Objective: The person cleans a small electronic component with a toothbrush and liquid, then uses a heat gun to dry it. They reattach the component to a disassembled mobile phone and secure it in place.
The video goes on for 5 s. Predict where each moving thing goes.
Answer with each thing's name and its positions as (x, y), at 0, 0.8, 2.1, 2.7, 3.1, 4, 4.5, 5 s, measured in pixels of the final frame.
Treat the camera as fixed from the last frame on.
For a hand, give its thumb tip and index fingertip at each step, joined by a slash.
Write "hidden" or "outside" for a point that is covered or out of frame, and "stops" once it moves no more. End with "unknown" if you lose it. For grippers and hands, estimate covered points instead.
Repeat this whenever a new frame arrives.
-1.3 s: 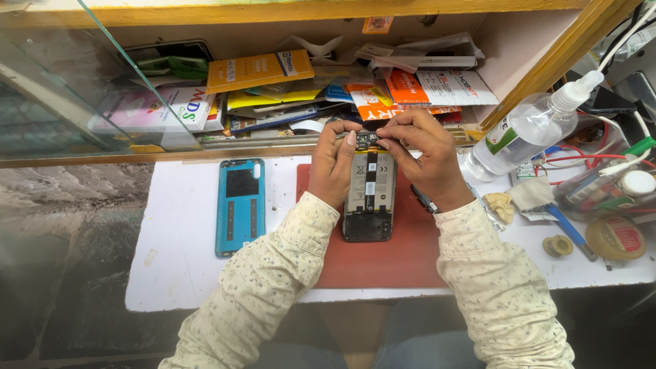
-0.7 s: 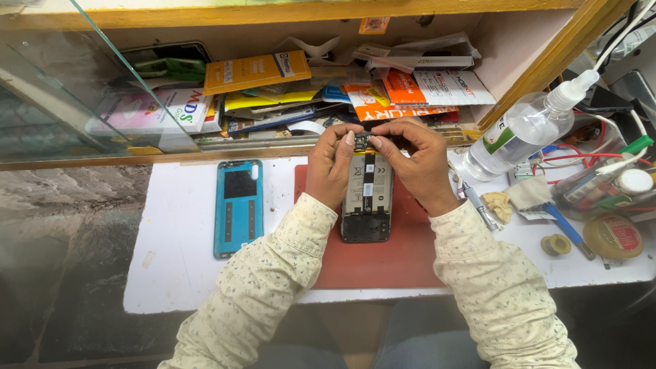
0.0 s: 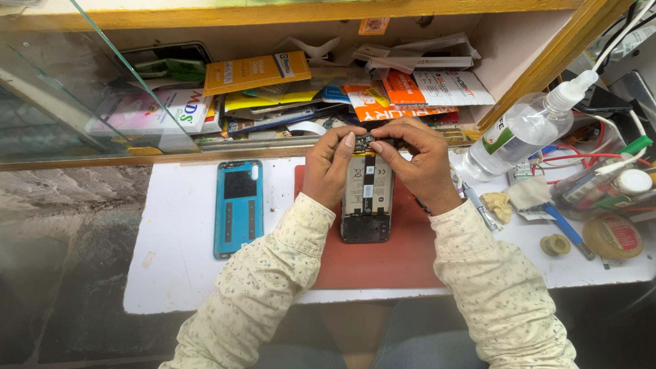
left hand: (353, 138)/(363, 134) (356, 148)/(365, 135) (358, 147)/(366, 135) (357, 140)/(363, 136) (358, 141)/(364, 136) (354, 141)/(364, 139) (376, 179)/(358, 139) (365, 239)/(372, 172)
right hand: (373, 147)/(374, 134) (375, 145)/(379, 137) (375, 145)/(380, 140) (370, 149)/(374, 139) (365, 148)/(373, 139) (379, 142)/(374, 138) (398, 138)/(392, 127) (419, 200)/(423, 183)

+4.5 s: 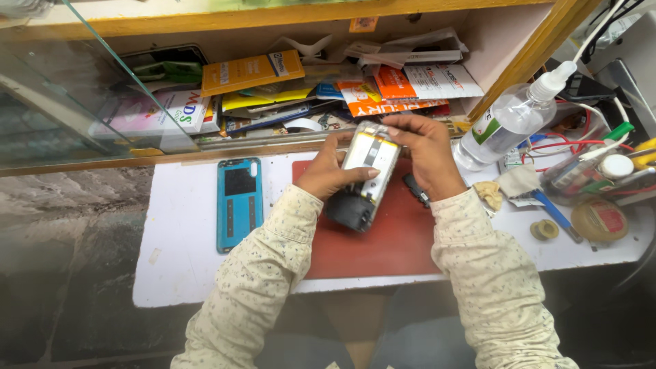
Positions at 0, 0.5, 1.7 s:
disassembled phone with exposed battery: (364, 176) (369, 192) (361, 229)
left hand: (371, 172)/(353, 134) (363, 230)/(367, 165) (350, 259)/(360, 204)
right hand: (392, 132)/(385, 122) (413, 191)/(417, 174) (394, 254)/(395, 209)

